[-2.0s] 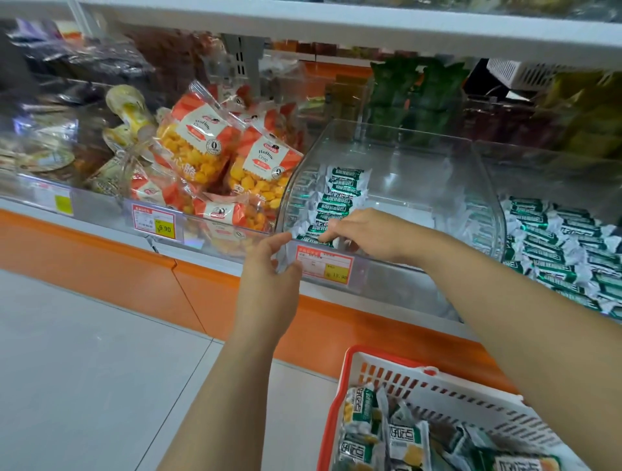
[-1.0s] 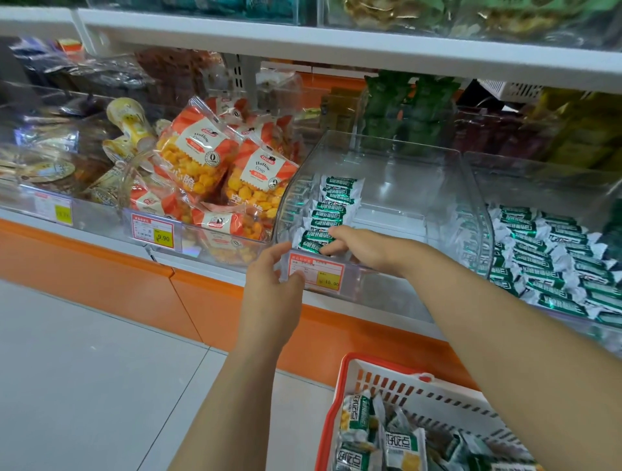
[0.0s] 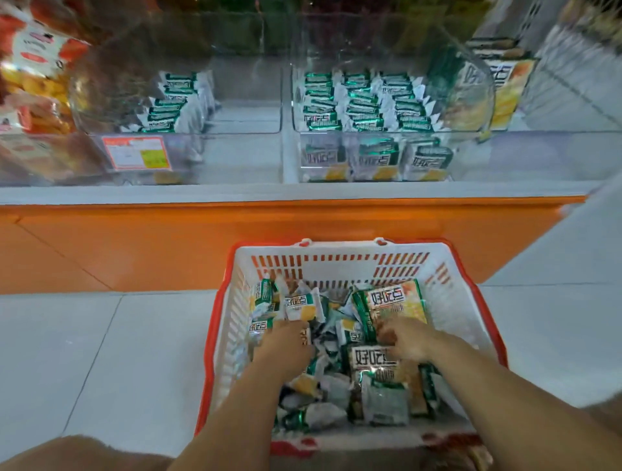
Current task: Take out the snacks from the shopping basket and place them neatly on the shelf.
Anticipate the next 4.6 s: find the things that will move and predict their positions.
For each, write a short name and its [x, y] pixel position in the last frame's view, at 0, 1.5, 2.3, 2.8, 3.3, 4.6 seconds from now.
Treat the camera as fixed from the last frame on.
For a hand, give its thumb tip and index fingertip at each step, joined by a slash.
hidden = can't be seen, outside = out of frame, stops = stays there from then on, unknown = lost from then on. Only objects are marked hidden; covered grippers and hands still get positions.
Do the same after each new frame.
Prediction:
small green-and-white biscuit packet: hidden [218, 127] [238, 94] [218, 86] [222, 80] [222, 80]
small green-and-white biscuit packet: [304, 308] [304, 308] [304, 308] [304, 308] [304, 308] [273, 226]
left hand: [313, 346]/[307, 326] [209, 134]/[207, 110] [79, 120]/[63, 105] [96, 119]/[81, 96] [247, 224]/[250, 204] [258, 217]/[264, 199]
right hand: [381, 354]/[378, 347] [217, 133]/[213, 94] [235, 90]/[237, 76] [216, 80]/[217, 54] [296, 248]/[289, 245] [266, 227]/[259, 193]

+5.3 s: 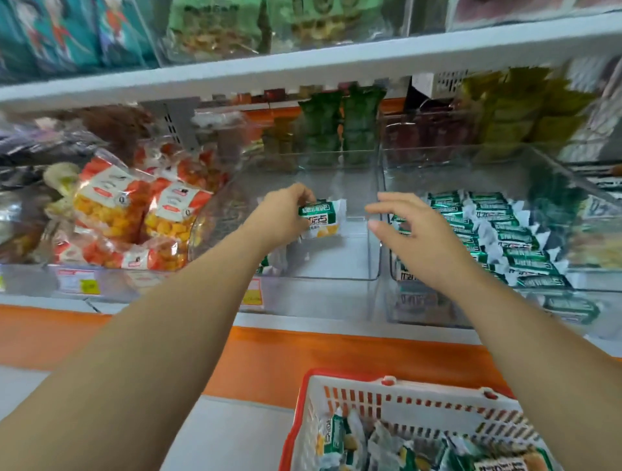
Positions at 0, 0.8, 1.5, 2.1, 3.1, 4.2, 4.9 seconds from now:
small green-and-white biscuit packet: hidden hidden hidden hidden [334, 372] [313, 222] [312, 222]
left hand: [306, 221]/[309, 202] [296, 209]/[307, 199] [321, 254]/[333, 241] [305, 425]/[323, 397] [307, 347]/[325, 334] [303, 216]/[306, 201] [309, 241]/[319, 230]
right hand: [369, 221]/[361, 206] [371, 208]/[363, 204] [374, 268]/[368, 262] outside/[342, 451] [345, 376]/[355, 378] [364, 214]/[357, 206] [361, 261]/[359, 260]

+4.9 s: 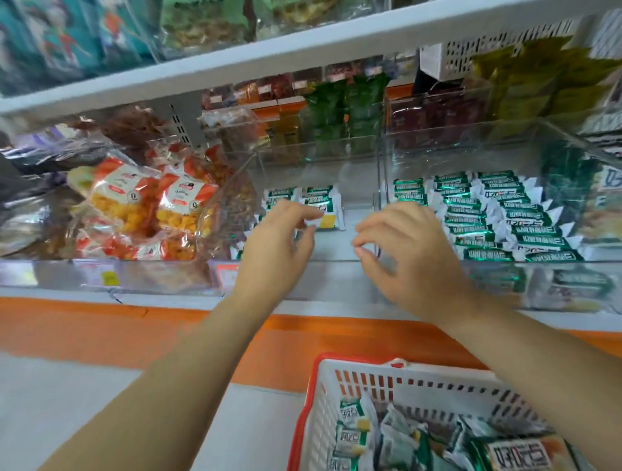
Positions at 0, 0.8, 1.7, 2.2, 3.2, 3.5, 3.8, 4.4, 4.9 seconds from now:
small green-and-white biscuit packet: [348, 462] outside [331, 356] [315, 209] [316, 221] stops
small green-and-white biscuit packet: outside outside outside outside outside outside outside outside [396, 413]
left hand: [309, 225]/[319, 214] [316, 407]/[325, 392] [330, 368]/[338, 332] [306, 211]/[307, 187] [307, 211]/[314, 192] [311, 245]/[320, 233] [292, 356]/[307, 341] [317, 419]/[323, 383] [373, 399]/[384, 353]
right hand: [358, 242]/[357, 241] [356, 461]/[359, 434] [347, 342]/[338, 339] [378, 226]/[360, 208] [377, 212]/[362, 202] [366, 301]/[355, 298] [386, 446]/[368, 432] outside/[372, 467] [398, 344]/[382, 378]

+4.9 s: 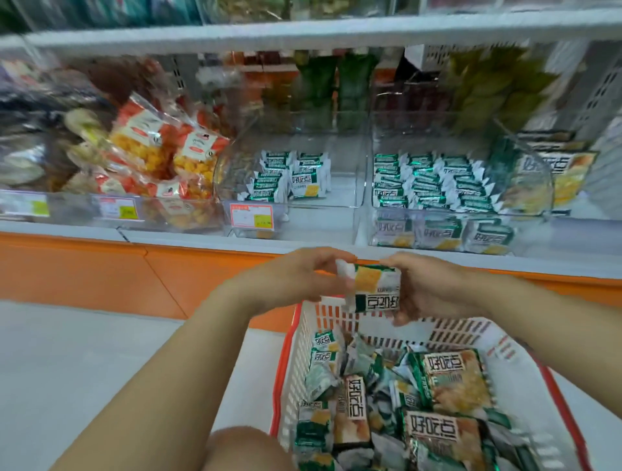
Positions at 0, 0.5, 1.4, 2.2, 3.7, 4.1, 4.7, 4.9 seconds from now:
small green-and-white biscuit packet: [371, 287] [338, 183] [302, 185] stops
small green-and-white biscuit packet: hidden hidden hidden hidden hidden [355, 337] [342, 256] [331, 207]
left hand: [357, 281]/[364, 259] [333, 201]/[328, 182] [245, 193]/[242, 176] [252, 193]/[249, 176] [331, 388]/[334, 362] [352, 331]/[344, 297] [348, 229]/[330, 217] [326, 215]/[321, 201]
right hand: [372, 260]/[359, 287] [332, 196]/[338, 188] [304, 199]/[315, 161] [299, 202]/[313, 159] [396, 399]/[389, 375] [368, 335]/[367, 319] [343, 250]/[342, 211] [333, 212]/[339, 182]

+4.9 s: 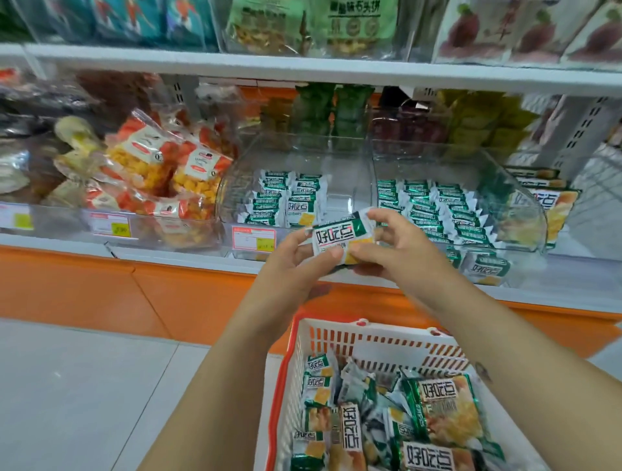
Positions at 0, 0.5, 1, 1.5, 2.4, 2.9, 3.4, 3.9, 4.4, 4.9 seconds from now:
small green-and-white biscuit packet: [343, 239] [303, 199] [301, 222] stops
small green-and-white biscuit packet: [317, 390] [317, 390] [317, 390] [317, 390] [318, 383] [340, 388] [361, 328] [321, 203] [300, 224] [304, 231]
left hand: [340, 248]/[333, 232] [254, 225]/[244, 204] [264, 234]/[253, 215] [280, 260]/[288, 248] [322, 390]/[317, 390] [346, 391]/[324, 371] [354, 336]/[358, 300] [271, 243]/[263, 215] [261, 246]/[255, 217] [271, 260]/[267, 232]
right hand: [345, 245]/[351, 214] [306, 201]/[309, 185] [312, 221]/[306, 211] [318, 222]/[309, 217] [379, 426]/[381, 411] [378, 404]/[376, 392] [371, 329]/[374, 315] [329, 200]/[334, 188] [310, 223]/[311, 218] [317, 207]/[310, 201]

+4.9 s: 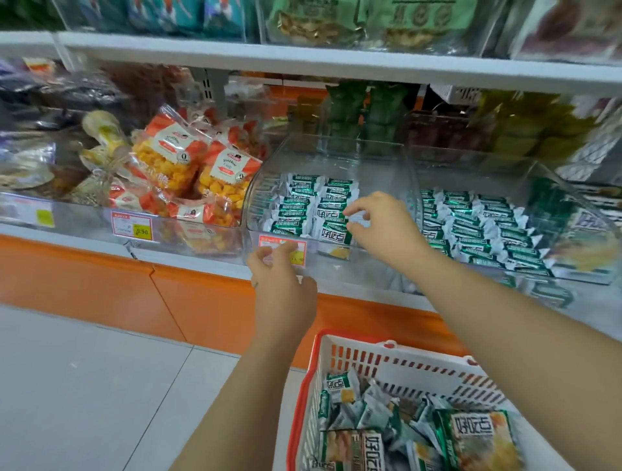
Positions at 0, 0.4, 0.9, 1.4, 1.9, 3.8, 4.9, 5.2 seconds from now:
small green-and-white biscuit packet: hidden hidden hidden [414, 442] [422, 366] [328, 241] [326, 249] [326, 249]
left hand: [300, 275]/[296, 244] [345, 380]/[351, 359] [378, 456]/[376, 425] [388, 461]/[379, 431] [415, 367]/[403, 328] [304, 252]/[294, 229] outside/[350, 445] [375, 444]/[372, 417]
right hand: [352, 219]/[344, 211] [412, 370]/[402, 362] [438, 447]/[412, 433] [443, 451]/[444, 455] [443, 358]/[453, 371] [337, 244]/[341, 242] outside/[414, 468] [419, 451]/[411, 424]

